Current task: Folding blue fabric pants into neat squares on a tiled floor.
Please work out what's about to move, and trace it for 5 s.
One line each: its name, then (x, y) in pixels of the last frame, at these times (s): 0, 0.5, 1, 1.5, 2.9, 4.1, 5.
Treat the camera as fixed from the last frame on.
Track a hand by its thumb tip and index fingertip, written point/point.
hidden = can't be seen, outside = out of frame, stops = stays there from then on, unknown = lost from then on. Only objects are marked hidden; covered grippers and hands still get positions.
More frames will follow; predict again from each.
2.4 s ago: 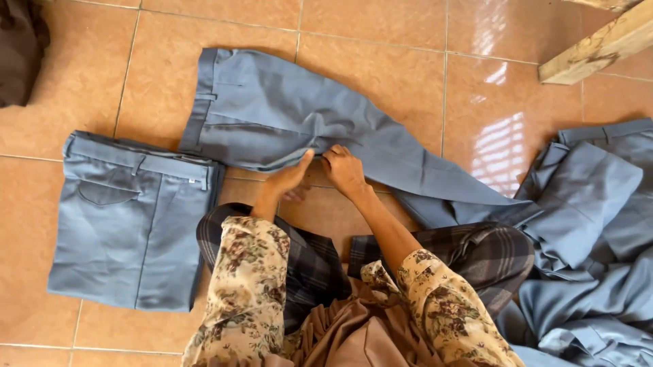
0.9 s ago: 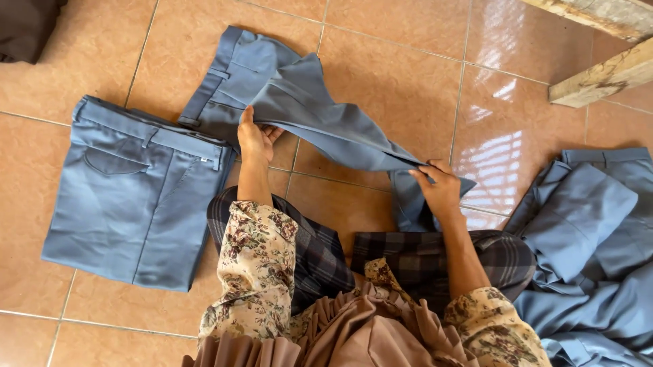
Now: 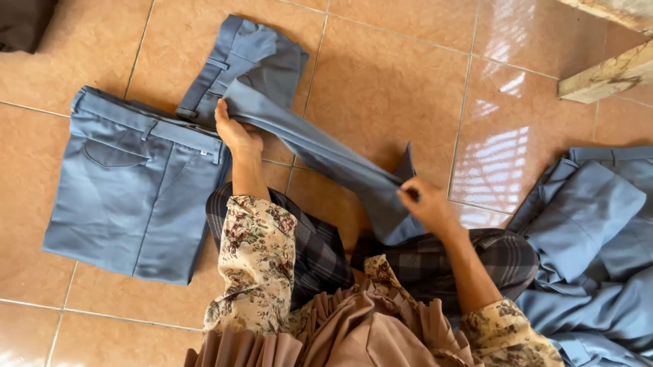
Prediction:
blue fabric pants: (281, 122) (339, 102) (301, 113) (308, 118) (305, 117) (315, 122) (323, 125)
left hand: (218, 99)/(226, 101) (288, 94)/(303, 94) (228, 94)/(217, 107) (322, 156)/(317, 171) (289, 139)/(291, 157) (326, 174)/(320, 183) (332, 180)/(329, 175)
right hand: (397, 191)/(402, 189) (533, 157)/(531, 140) (389, 178)/(386, 170) (388, 185)/(381, 178) (430, 192)/(418, 177) (451, 191)/(460, 186) (453, 197)/(468, 188)

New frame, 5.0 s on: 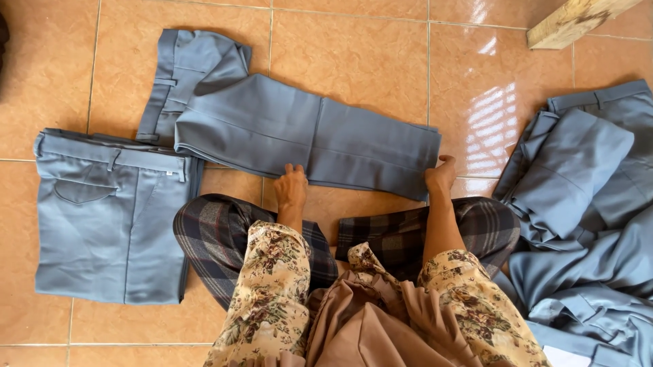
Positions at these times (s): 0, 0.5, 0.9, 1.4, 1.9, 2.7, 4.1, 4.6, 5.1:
blue fabric pants: (281, 124) (282, 126) (280, 127) (277, 128) (351, 136) (353, 136) (297, 122) (301, 123) (377, 139)
left hand: (302, 179)/(298, 174) (301, 179)/(303, 179) (302, 179)/(304, 178) (304, 179)/(309, 166) (396, 203)/(401, 190) (293, 178)/(292, 172) (301, 157)/(287, 136) (314, 166)/(311, 148) (379, 188)/(378, 176)
right hand: (429, 171)/(442, 159) (440, 169)/(443, 155) (422, 162)/(443, 160) (429, 149)/(437, 145) (558, 167)/(558, 163) (542, 152)/(540, 130) (411, 163)/(423, 164) (441, 158)/(443, 157) (471, 110)/(474, 108)

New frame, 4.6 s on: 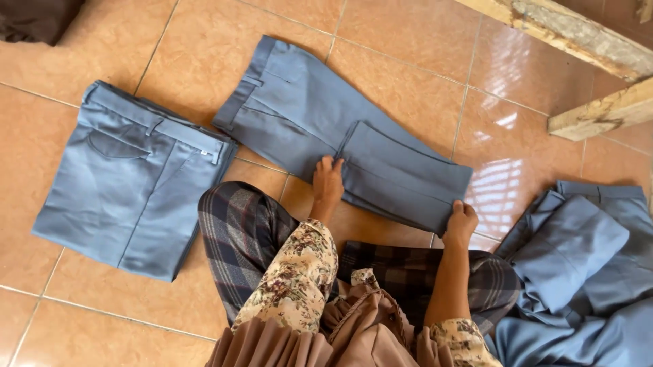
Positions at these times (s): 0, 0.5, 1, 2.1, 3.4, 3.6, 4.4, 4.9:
blue fabric pants: (339, 138) (408, 169) (375, 153) (340, 157) (371, 167) (375, 170) (372, 169) (367, 169)
left hand: (340, 178)/(342, 162) (397, 214)/(397, 204) (322, 155)/(320, 153) (317, 171)/(309, 169) (329, 183)/(298, 177) (331, 188)/(307, 169) (341, 188)/(331, 169) (360, 211)/(342, 210)
right hand: (461, 202)/(461, 202) (510, 161)/(511, 161) (373, 181)/(383, 170) (368, 223)/(368, 186) (402, 222)/(410, 210) (404, 216)/(420, 204) (400, 201)/(420, 189) (385, 212)/(392, 205)

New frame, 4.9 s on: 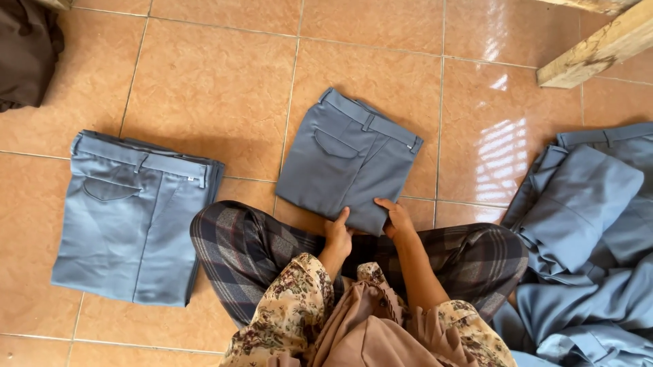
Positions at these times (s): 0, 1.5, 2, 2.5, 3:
blue fabric pants: (349, 161) (97, 257) (99, 255) (76, 262) (76, 262)
left hand: (349, 204)/(335, 206) (101, 327)/(70, 336) (112, 325)/(78, 340) (104, 288)/(54, 293) (137, 230)/(91, 230)
right hand: (376, 199)/(384, 191) (171, 221)/(182, 194) (179, 222)/(188, 204) (156, 223)/(133, 198) (148, 229)/(135, 201)

